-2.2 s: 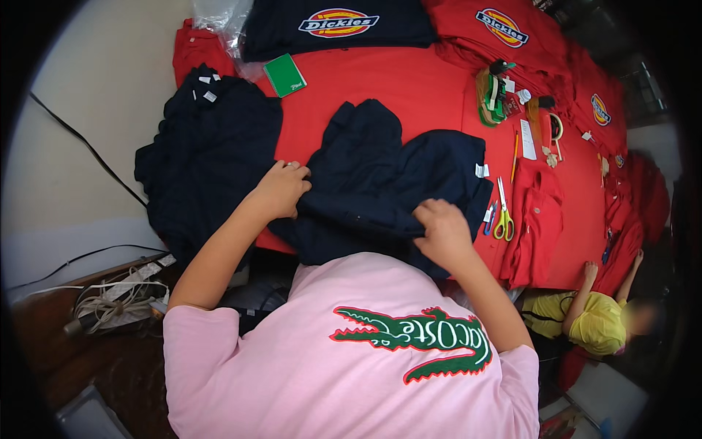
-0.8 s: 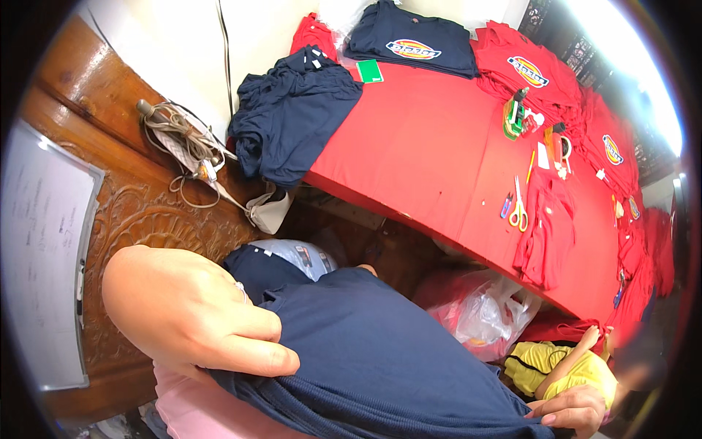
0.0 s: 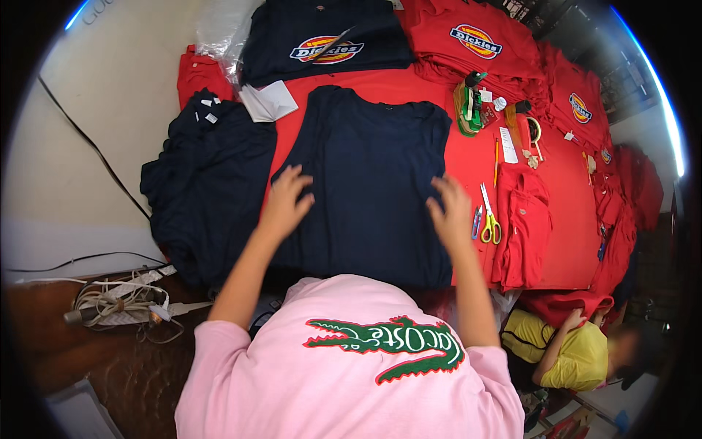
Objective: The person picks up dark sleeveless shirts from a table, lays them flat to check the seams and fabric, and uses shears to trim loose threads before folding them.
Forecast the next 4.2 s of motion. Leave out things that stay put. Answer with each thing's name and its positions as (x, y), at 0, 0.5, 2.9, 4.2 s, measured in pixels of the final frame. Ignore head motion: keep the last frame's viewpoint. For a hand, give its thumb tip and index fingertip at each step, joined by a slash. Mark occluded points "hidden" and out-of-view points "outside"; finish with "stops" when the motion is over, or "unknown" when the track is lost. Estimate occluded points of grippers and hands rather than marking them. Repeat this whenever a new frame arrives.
left hand: (310, 199)/(308, 180) (312, 210)/(312, 205) (486, 373)/(494, 362) (467, 397)/(469, 387)
right hand: (430, 202)/(438, 179) (406, 252)/(415, 226) unknown

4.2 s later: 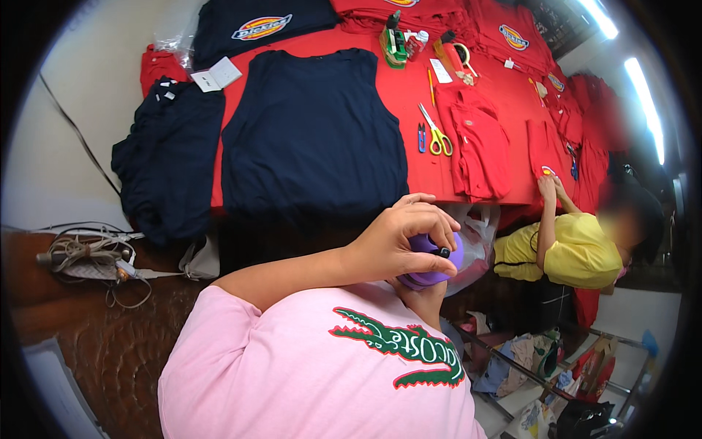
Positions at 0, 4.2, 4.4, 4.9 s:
purple water bottle: (428, 259) (419, 346) (416, 350) (486, 322)
left hand: (447, 275)/(443, 256) (297, 145)/(294, 148) stops
right hand: (390, 276)/(430, 233) (424, 304)/(458, 286) (419, 308)/(455, 290) (479, 286)/(540, 268)

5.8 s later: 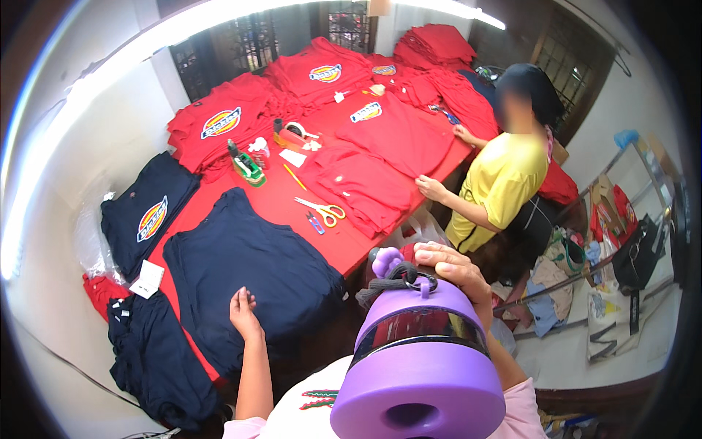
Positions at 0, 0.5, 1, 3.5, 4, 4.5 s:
purple water bottle: (419, 340) (464, 279) (535, 280) hidden hidden hidden
left hand: (241, 290)/(244, 289) (437, 225)/(447, 214) (549, 252)/(547, 247) (512, 300)/(509, 299) (367, 388)/(384, 391) (230, 361)/(234, 358)
right hand: (404, 318)/(435, 268) (455, 320)/(487, 272) (514, 310)/(536, 278) unknown

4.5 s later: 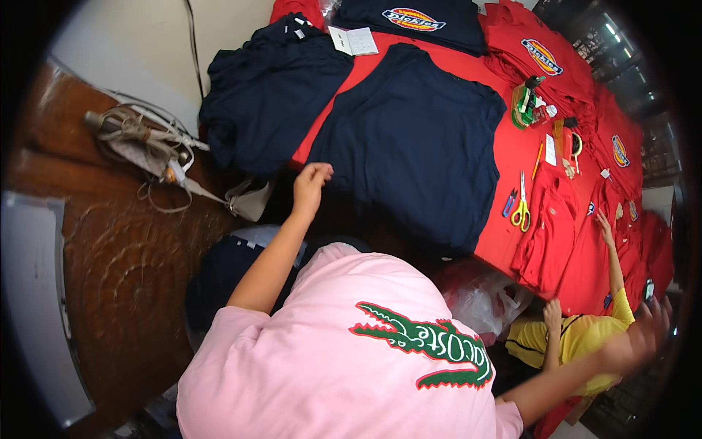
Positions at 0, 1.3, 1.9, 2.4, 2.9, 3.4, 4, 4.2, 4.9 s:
navy sleeveless shirt: (411, 143) (407, 144) (406, 147) (411, 158) (417, 135) (411, 144) (403, 159) (405, 159) (417, 136)
left hand: (327, 168)/(332, 170) (333, 111)/(316, 126) (326, 141)/(319, 147) (379, 75)/(374, 83) (373, 36)/(376, 42) (343, 105)/(350, 101) (319, 179)/(321, 163) (320, 179)/(322, 162) (360, 53)/(356, 32)
right hand: (642, 289)/(647, 272) (499, 197)/(511, 211) (486, 221)/(491, 214) (482, 124)/(488, 126) (531, 109)/(535, 112) (510, 165)/(510, 162) (461, 235)/(465, 225) (457, 238)/(462, 229) (529, 132)/(529, 125)

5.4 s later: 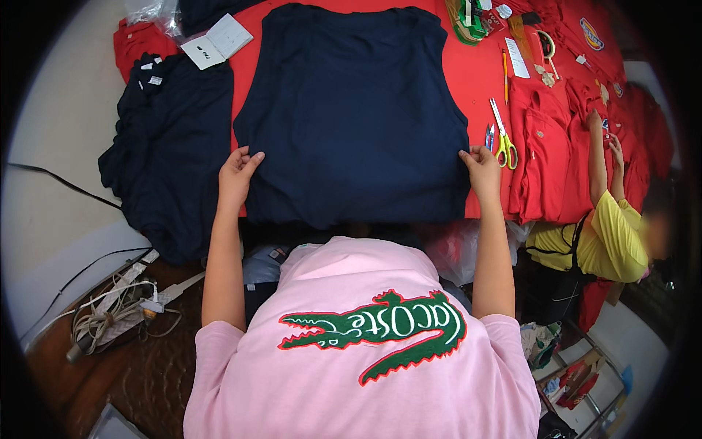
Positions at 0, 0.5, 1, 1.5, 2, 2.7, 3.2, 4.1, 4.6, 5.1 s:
navy sleeveless shirt: (353, 121) (358, 130) (354, 110) (347, 117) (345, 117) (366, 108) (351, 102) (384, 95) (389, 84) (393, 82)
yellow-handled scissors: (503, 138) (503, 138) (503, 138) (503, 138) (503, 138) (503, 138) (503, 138) (503, 138) (503, 138) (492, 118)
left hand: (258, 154)/(252, 148) (203, 63)/(210, 67) (336, 141)/(327, 108) (236, 169)/(232, 159) (325, 193)/(330, 187) (261, 159)/(263, 159) (258, 142)/(276, 130) (280, 127)/(270, 128) (302, 106)/(277, 93) (328, 95)/(289, 65)
right hand: (461, 151)/(467, 149) (533, 90)/(533, 91) (398, 143)/(403, 112) (402, 172)/(407, 153) (387, 166)/(388, 162) (501, 152)/(502, 148) (530, 95)/(530, 91) (524, 96)/(522, 95) (498, 160)/(509, 156) (477, 135)/(472, 126)

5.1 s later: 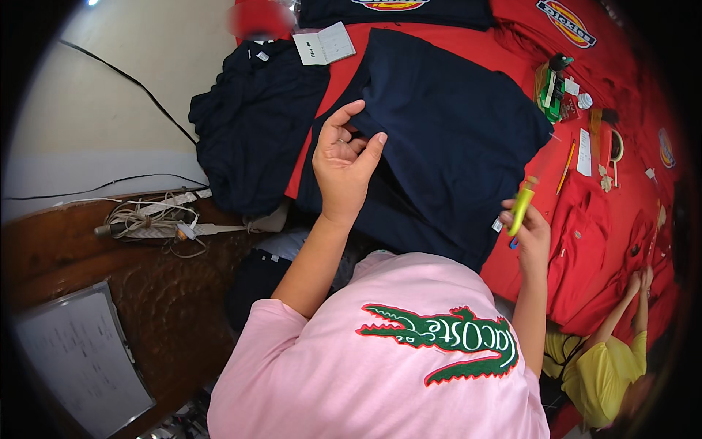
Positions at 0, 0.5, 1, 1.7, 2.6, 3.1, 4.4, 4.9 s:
navy sleeveless shirt: (439, 143) (430, 128) (430, 124) (436, 130) (439, 133) (436, 137) (436, 139) (411, 147)
yellow-handled scissors: (522, 203) (413, 163) (423, 164) (424, 165) (432, 174) (429, 175) (420, 175) (443, 169)
left hand: (383, 136)/(361, 101) (377, 150)/(347, 105) (378, 145)/(350, 104) (385, 148)/(366, 110) (386, 154)/(357, 108) (385, 162)/(357, 118) (401, 168)/(359, 117) (352, 149)/(312, 115)
right hand: (509, 214)/(510, 204) (427, 194)/(442, 173) (431, 192)/(447, 179) (435, 192)/(451, 177) (438, 203)/(456, 187) (439, 200)/(457, 192) (430, 202)/(450, 200) (444, 196)/(460, 196)

